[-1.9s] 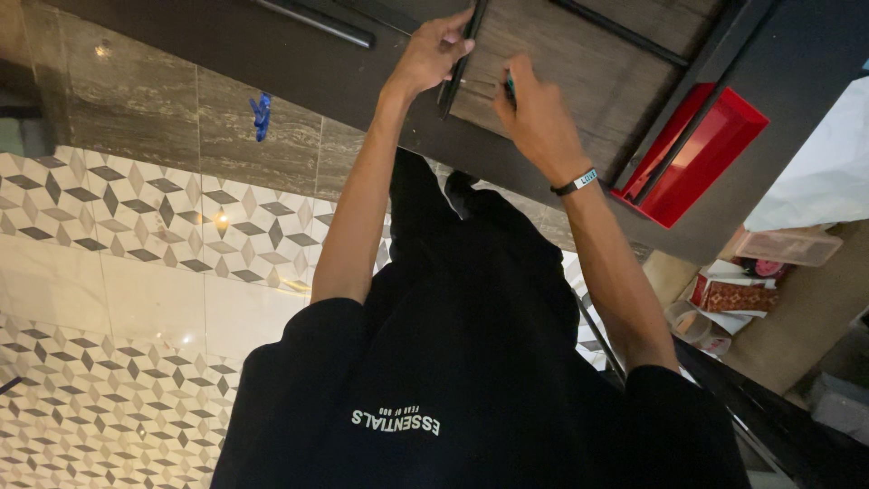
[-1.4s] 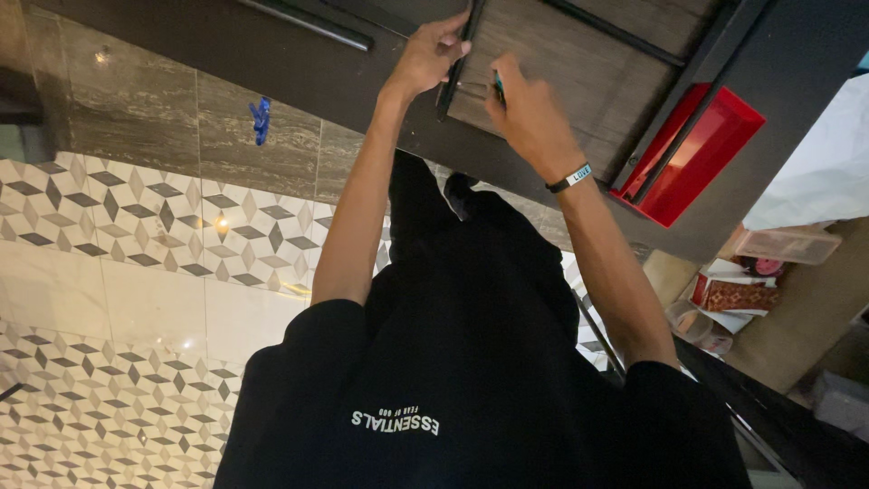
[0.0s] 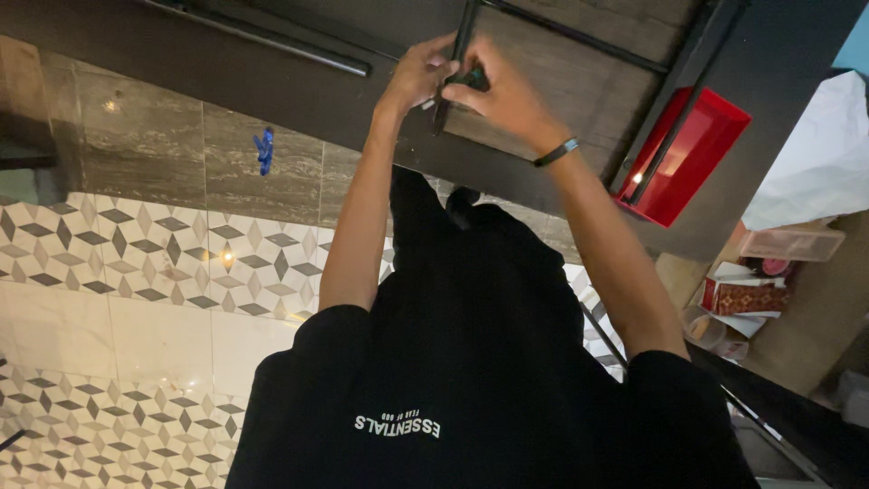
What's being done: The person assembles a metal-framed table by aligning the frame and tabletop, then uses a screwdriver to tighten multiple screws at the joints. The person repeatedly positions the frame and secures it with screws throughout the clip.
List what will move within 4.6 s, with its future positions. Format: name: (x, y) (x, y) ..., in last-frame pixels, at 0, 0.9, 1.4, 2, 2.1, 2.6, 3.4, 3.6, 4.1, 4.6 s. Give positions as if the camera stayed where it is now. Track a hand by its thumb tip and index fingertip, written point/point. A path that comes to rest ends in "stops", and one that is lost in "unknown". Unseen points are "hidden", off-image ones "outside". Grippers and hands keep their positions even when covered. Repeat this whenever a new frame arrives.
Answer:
black and teal T-handle screwdriver: (468, 79) (462, 73) (441, 91) (432, 106) (426, 103) (420, 101) (416, 90) (407, 99) (408, 88) (418, 104)
wood-top table with black metal frame: (578, 68) (562, 73) (548, 82) (518, 103) (521, 109) (514, 109) (510, 101) stops
left hand: (453, 68)/(454, 30) (450, 65)/(445, 41) (444, 69)/(435, 69) (436, 76)/(438, 83) (438, 79)/(438, 86) (429, 81)/(430, 93) (425, 78)/(432, 61) stops
right hand: (445, 91)/(461, 66) (445, 97)/(452, 72) (428, 101)/(452, 78) (425, 114)/(438, 82) (409, 116)/(431, 87) (412, 93)/(426, 79) (402, 97)/(410, 86) (407, 105)/(407, 79) (403, 83)/(419, 76) (416, 113)/(430, 96)

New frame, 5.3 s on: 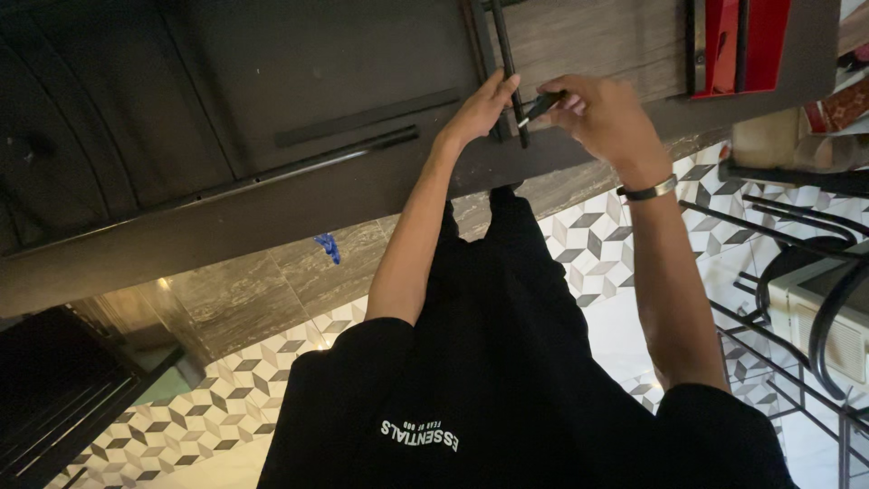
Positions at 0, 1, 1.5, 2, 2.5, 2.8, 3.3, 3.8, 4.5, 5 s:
black and teal T-handle screwdriver: (543, 105) (553, 92) (544, 106) (552, 98) (556, 95) (544, 111) (550, 87) (556, 94) (542, 104) (552, 93)
right hand: (546, 116)/(546, 85) (543, 104)/(558, 77) (550, 119)/(543, 85) (543, 85)/(551, 78) (552, 105)/(566, 87) (537, 99)/(536, 89) (541, 73)/(558, 64) (559, 104)/(570, 81) (537, 119)/(540, 86) (542, 76)/(547, 60)

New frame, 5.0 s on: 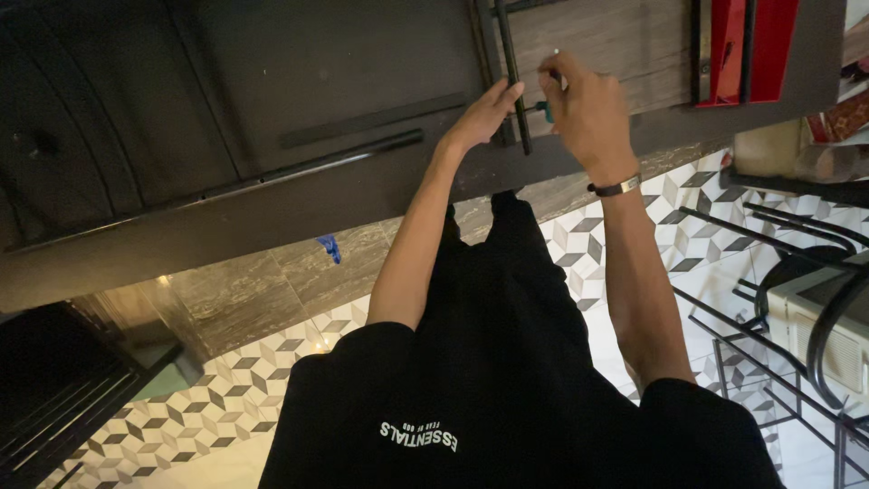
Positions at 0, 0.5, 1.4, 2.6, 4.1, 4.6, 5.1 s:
black and teal T-handle screwdriver: (551, 98) (557, 98) (551, 117) (556, 94) (547, 85) (544, 86) (542, 91)
left hand: (519, 86)/(502, 77) (518, 86)/(502, 79) (519, 88)/(513, 90) (518, 87)/(505, 83) (519, 85)/(509, 82) (518, 89)/(516, 92) (516, 91)/(514, 99)
right hand: (542, 80)/(548, 64) (552, 114)/(563, 87) (545, 136)/(543, 95) (547, 94)/(560, 81) (539, 93)/(562, 94) (541, 98)/(539, 83) (550, 114)/(521, 95)

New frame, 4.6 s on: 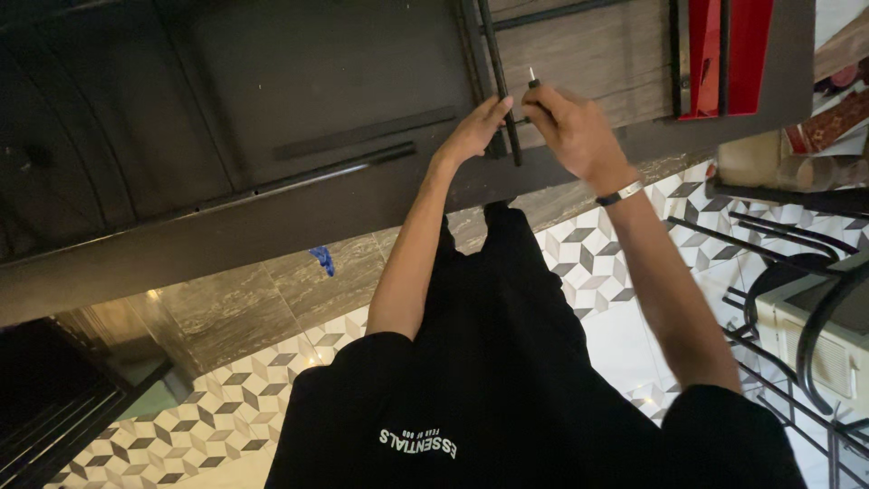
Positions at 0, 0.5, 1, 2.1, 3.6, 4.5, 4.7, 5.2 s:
black and teal T-handle screwdriver: (535, 98) (533, 102) (531, 126) (528, 127) (524, 127) (517, 136) (518, 136) (523, 133)
left hand: (509, 100)/(507, 103) (507, 102)/(505, 109) (505, 101)/(504, 107) (504, 103)/(505, 109) (489, 145)/(476, 131) (492, 150)/(482, 152) stops
right hand: (532, 109)/(530, 95) (541, 125)/(512, 107) (517, 133)/(553, 121) (508, 141)/(523, 135) (500, 138)/(514, 154) (513, 130)/(535, 140) (514, 124)/(539, 137) (523, 116)/(539, 132)

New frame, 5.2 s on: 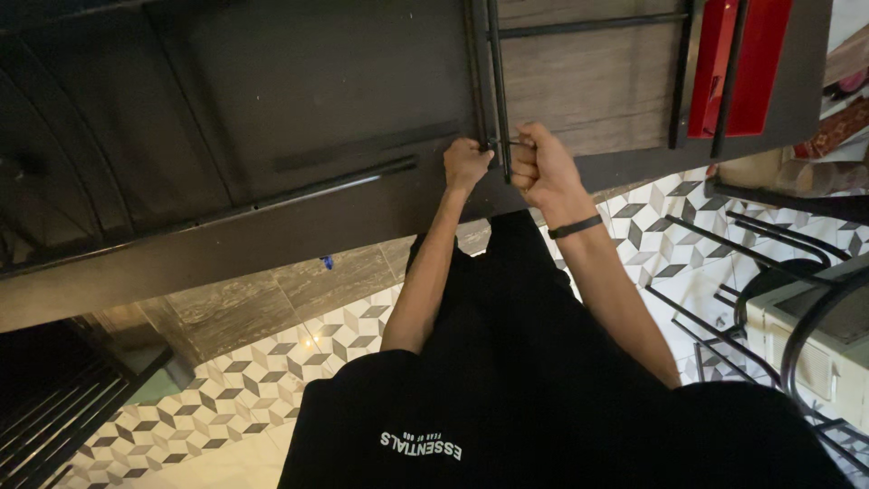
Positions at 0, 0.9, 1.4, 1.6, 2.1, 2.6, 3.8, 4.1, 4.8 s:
black and teal T-handle screwdriver: (521, 143) (542, 148) (544, 172) (524, 190) (524, 195) (533, 197) (524, 193) (524, 193) (578, 164)
wood-top table with black metal frame: (591, 65) (599, 72) (600, 93) (599, 96) (598, 99) (591, 99) (602, 95) (601, 92) (595, 96)
left hand: (492, 152)/(482, 160) (498, 156)/(485, 127) (501, 156)/(498, 152) (496, 156)/(491, 151) (502, 89)/(511, 98) (487, 96)/(494, 105) (512, 83)/(511, 87) (512, 86)/(502, 78) (486, 165)/(493, 149)
right hand: (522, 126)/(537, 143) (534, 138)/(540, 149) (512, 175)/(535, 171) (499, 194)/(521, 180) (504, 202)/(520, 182) (516, 200)/(526, 182) (507, 195)/(523, 185) (509, 195)/(526, 181) (572, 165)/(569, 164)

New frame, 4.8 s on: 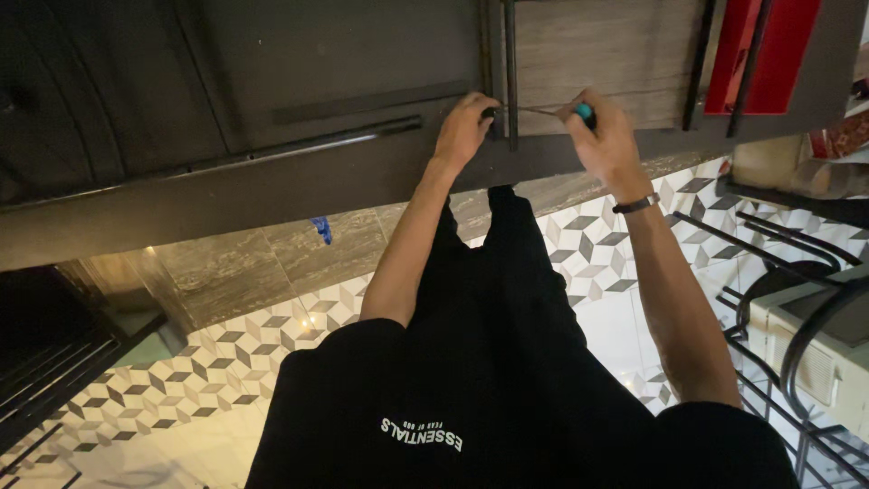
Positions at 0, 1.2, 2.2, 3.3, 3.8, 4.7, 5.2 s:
black and teal T-handle screwdriver: (581, 114) (547, 125) (527, 111) (534, 103) (519, 105) (701, 137) (724, 134)
left hand: (488, 120)/(495, 104) (493, 122)/(496, 106) (493, 122)/(476, 118) (497, 128)/(482, 136) (496, 124)/(480, 135) (491, 83)/(493, 94) (495, 64)/(486, 72)
right hand: (575, 114)/(572, 115) (537, 132)/(544, 131) (509, 124)/(514, 123) (518, 108)/(517, 122) (515, 97)/(523, 113) (691, 131)/(723, 115) (711, 122)/(718, 131)

